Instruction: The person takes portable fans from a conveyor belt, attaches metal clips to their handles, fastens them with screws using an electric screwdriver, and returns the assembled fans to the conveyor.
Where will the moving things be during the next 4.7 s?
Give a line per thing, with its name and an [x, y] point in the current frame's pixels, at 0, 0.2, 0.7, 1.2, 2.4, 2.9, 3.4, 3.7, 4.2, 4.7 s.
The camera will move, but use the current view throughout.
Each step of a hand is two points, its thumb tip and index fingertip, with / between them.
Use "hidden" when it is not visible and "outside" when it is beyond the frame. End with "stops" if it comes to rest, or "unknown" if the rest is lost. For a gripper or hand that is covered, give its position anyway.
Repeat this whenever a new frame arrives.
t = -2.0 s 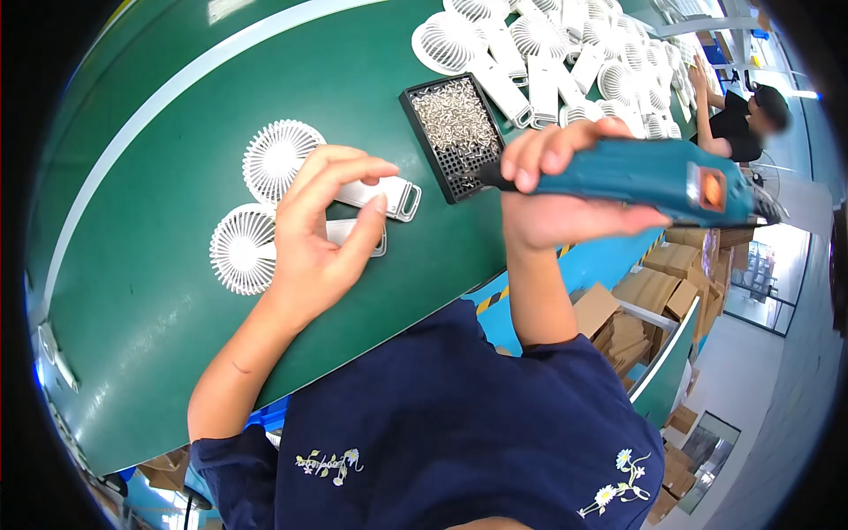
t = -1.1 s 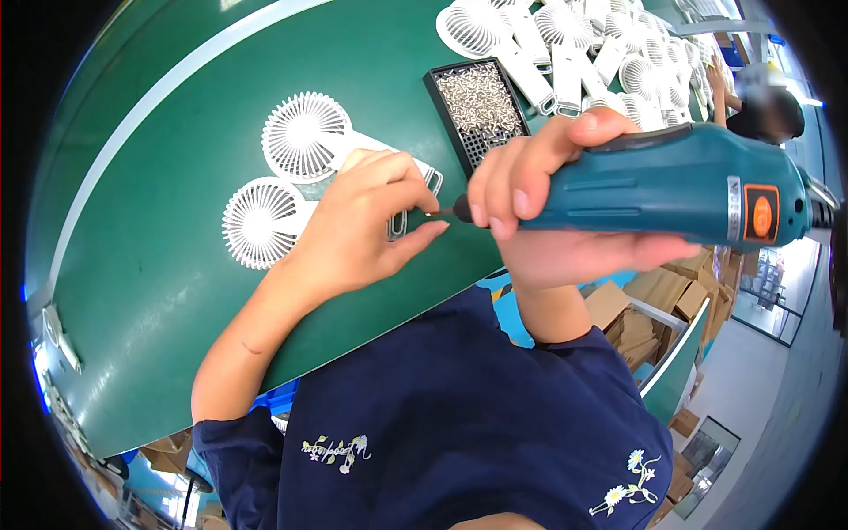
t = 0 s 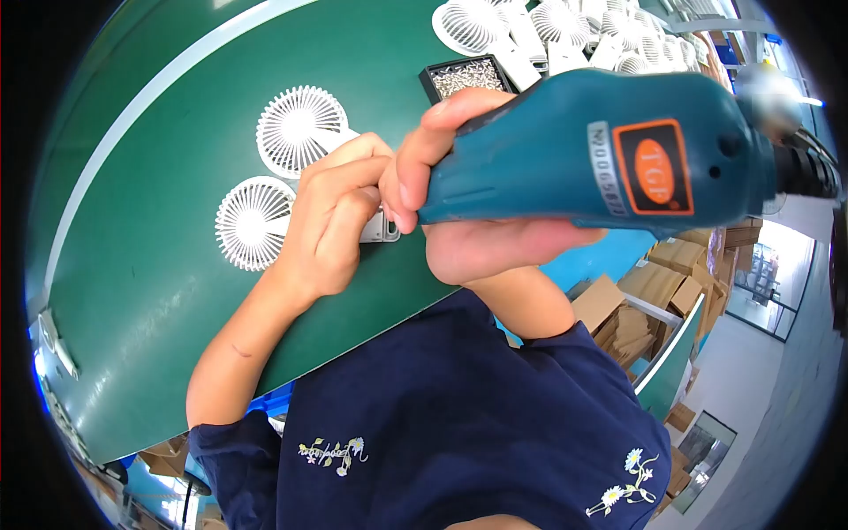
teal electric screwdriver: [596, 152] [579, 152] [650, 148] [649, 148] [636, 168] [590, 281] [543, 297] [615, 217] [548, 197] [499, 206]
white portable fan: [329, 140] [329, 140] [329, 140] [329, 140] [329, 140] [329, 140] [329, 140] [329, 140] [355, 149] outside
white portable fan: [289, 224] [289, 224] [289, 224] [289, 224] [289, 224] [289, 224] [289, 224] [289, 224] [287, 194] outside
left hand: [368, 194]/[397, 192] [358, 185]/[388, 181] [362, 184]/[398, 183] [389, 185]/[412, 170] [428, 225]/[425, 208] [341, 152]/[400, 143] unknown
right hand: [619, 238]/[411, 85] [615, 282]/[418, 129] [691, 221]/[626, 93] [689, 221]/[620, 92] [705, 216]/[642, 107] [643, 348]/[509, 186] [588, 348]/[456, 209] [692, 281]/[603, 139] [594, 200]/[511, 171] [533, 203]/[462, 193]

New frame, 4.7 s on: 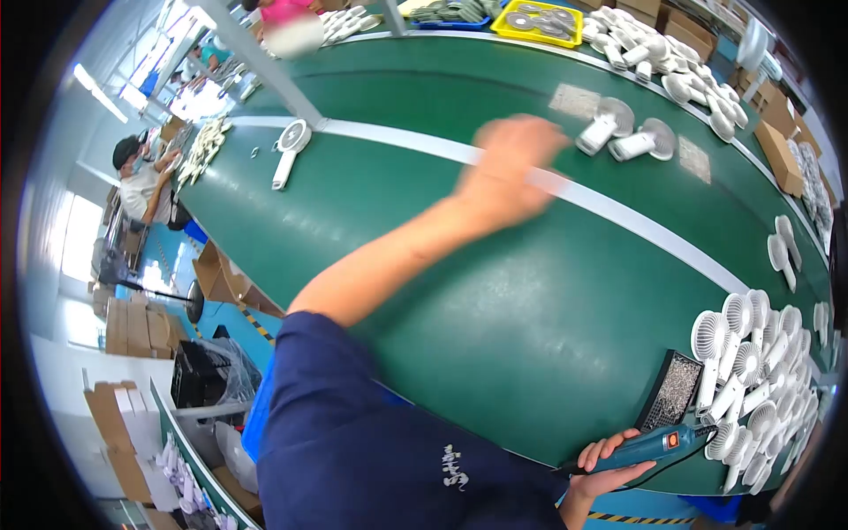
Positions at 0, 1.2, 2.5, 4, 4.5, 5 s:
teal electric screwdriver: [639, 449] [652, 448] [647, 440] [657, 430] [691, 465] [732, 471]
white portable fan: [289, 150] [315, 150] [568, 356] [568, 356] [568, 356] [611, 369]
white portable fan: hidden hidden hidden [516, 279] [539, 326] [576, 378]
left hand: [554, 181]/[562, 140] [306, 156]/[316, 164] [363, 420]/[348, 399] [495, 352]/[539, 352] [497, 413]/[562, 406] [599, 429]/[645, 397]
right hand: [654, 461]/[631, 428] [663, 465]/[635, 433] [677, 442]/[649, 416] [671, 440]/[640, 417] [700, 479]/[684, 446] [711, 516]/[745, 436]

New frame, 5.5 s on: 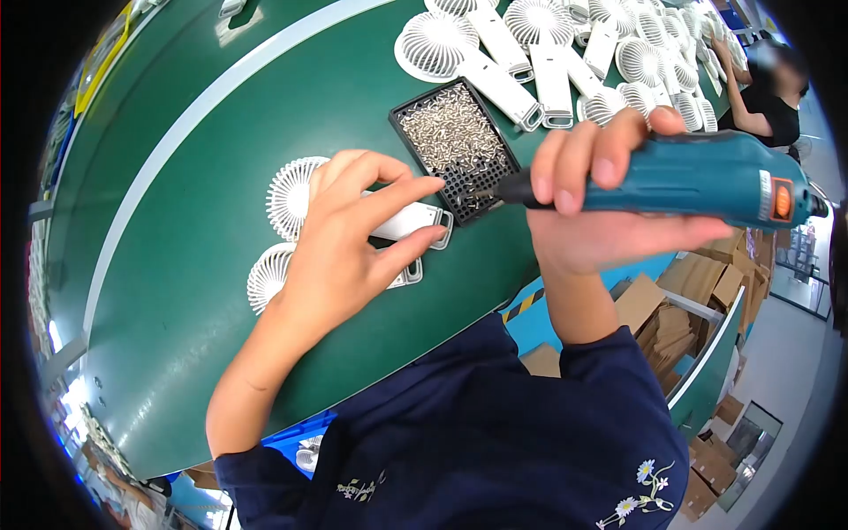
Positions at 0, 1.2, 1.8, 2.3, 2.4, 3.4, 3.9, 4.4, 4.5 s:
teal electric screwdriver: [669, 179] [616, 193] [629, 209] [634, 141] [640, 156] [614, 231] [593, 285] [650, 185] [651, 188]
left hand: [424, 238]/[430, 190] [422, 236]/[427, 210] [423, 242]/[425, 215] [423, 243]/[426, 217] [425, 238]/[427, 212] [427, 251]/[422, 236] [420, 252]/[426, 233] [422, 244]/[432, 216] [420, 241]/[429, 213]
right hand: [726, 253]/[669, 105] [675, 315]/[529, 119] [678, 315]/[550, 128] [694, 234]/[591, 87] [701, 243]/[607, 90] [671, 330]/[539, 151] [643, 371]/[517, 207] [701, 261]/[635, 120] [699, 266]/[630, 121]

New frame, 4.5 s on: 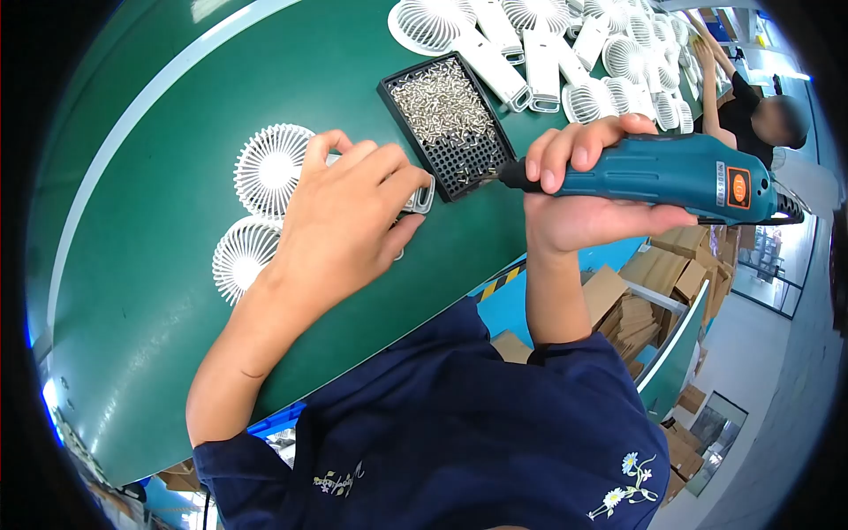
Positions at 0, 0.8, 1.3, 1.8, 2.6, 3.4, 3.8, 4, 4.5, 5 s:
teal electric screwdriver: [649, 172] [642, 201] [626, 192] [591, 197] [611, 243] [579, 291] [658, 197] [649, 184] [664, 215] [657, 220]
left hand: [407, 214]/[420, 184] [417, 235]/[419, 221] [381, 214]/[382, 216] [333, 173]/[358, 187] [332, 170]/[359, 186] [321, 142]/[364, 167] [334, 139]/[373, 171] [340, 139]/[375, 171] [426, 247]/[447, 221] [422, 246]/[410, 234]
right hand: [689, 249]/[636, 109] [709, 276]/[642, 125] [668, 279]/[506, 103] [661, 305]/[439, 110] [685, 329]/[575, 140] [660, 365]/[542, 190] [704, 277]/[659, 130] [691, 260]/[630, 120] [731, 282]/[699, 137] [730, 293]/[692, 135]

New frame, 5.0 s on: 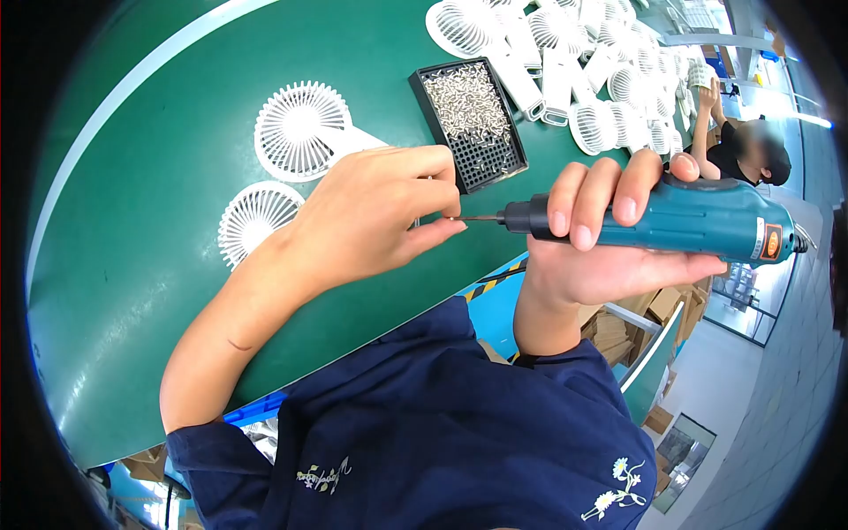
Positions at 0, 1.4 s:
teal electric screwdriver: [662, 216] [591, 331]
left hand: [444, 228]/[437, 214] [396, 136]/[425, 142]
right hand: [719, 282]/[697, 148] [604, 387]/[552, 270]

